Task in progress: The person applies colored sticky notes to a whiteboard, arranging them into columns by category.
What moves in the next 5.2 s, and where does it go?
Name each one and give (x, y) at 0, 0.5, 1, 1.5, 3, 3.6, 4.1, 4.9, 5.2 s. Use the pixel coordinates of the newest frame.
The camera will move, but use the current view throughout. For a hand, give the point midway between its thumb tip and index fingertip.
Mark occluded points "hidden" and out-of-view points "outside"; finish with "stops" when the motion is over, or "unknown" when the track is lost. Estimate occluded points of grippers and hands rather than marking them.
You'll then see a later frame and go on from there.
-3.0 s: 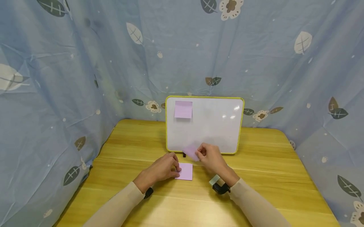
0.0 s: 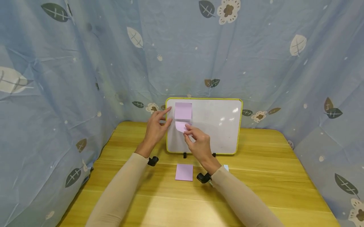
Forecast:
right hand: (183, 134) (182, 134) (181, 133) (182, 134) (182, 134) (181, 134) (180, 134) (175, 134) (174, 135)

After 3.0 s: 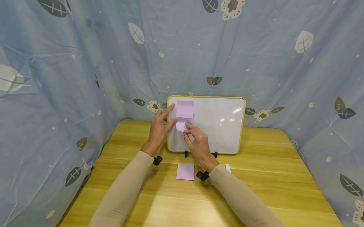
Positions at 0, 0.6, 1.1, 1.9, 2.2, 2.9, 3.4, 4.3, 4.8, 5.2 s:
left hand: (173, 112) (173, 112) (173, 111) (173, 111) (173, 112) (173, 112) (173, 113) (174, 120) (173, 126) (175, 136)
right hand: (183, 133) (183, 133) (182, 133) (176, 133) (176, 134) (186, 133) unknown

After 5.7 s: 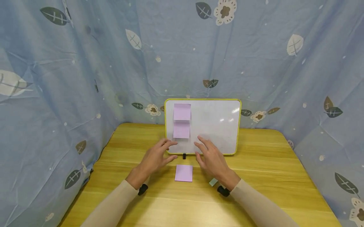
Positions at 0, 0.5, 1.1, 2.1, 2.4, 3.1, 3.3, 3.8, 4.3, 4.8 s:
left hand: (176, 151) (178, 171) (178, 179) (178, 178) (178, 177) (177, 175) (177, 175) (177, 173) (177, 171) (178, 175)
right hand: (193, 148) (193, 152) (189, 159) (185, 175) (184, 177) (182, 175) (182, 174) (184, 170) (187, 168) (188, 168)

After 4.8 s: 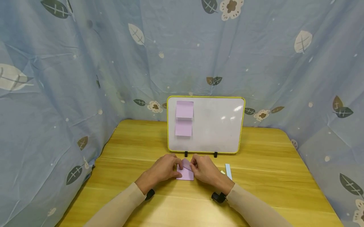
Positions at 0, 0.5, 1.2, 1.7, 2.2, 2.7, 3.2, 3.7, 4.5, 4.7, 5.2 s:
pink square sticky note: (186, 165) (186, 164) (190, 159) (193, 151) (192, 143) (191, 142) (188, 143) (185, 143) (182, 143) stops
left hand: (180, 174) (179, 175) (179, 175) (179, 176) (179, 175) (179, 170) (172, 147) (170, 130) stops
right hand: (189, 166) (190, 165) (194, 160) (197, 154) (196, 150) (194, 151) (189, 152) (186, 152) (183, 151) stops

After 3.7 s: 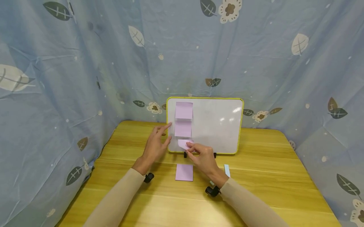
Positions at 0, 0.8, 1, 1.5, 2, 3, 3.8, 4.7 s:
pink square sticky note: (184, 144) (181, 143) (181, 143) (181, 143) (181, 143) (179, 145) stops
right hand: (186, 153) (182, 151) (182, 151) (182, 151) (181, 151) (180, 150) (175, 153) (175, 154)

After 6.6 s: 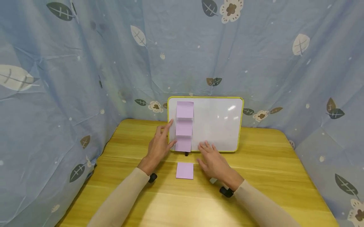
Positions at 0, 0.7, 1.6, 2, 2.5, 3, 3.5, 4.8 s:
narrow light green sticky note pad: (213, 180) (213, 180) (212, 178) (211, 175) (206, 173) (202, 171) stops
left hand: (173, 131) (194, 155) (209, 182) (207, 181) (201, 178) (198, 177) (198, 176) (200, 171)
right hand: (196, 153) (217, 160) (214, 175) (211, 174) (204, 173) (200, 175) (200, 174) (204, 167)

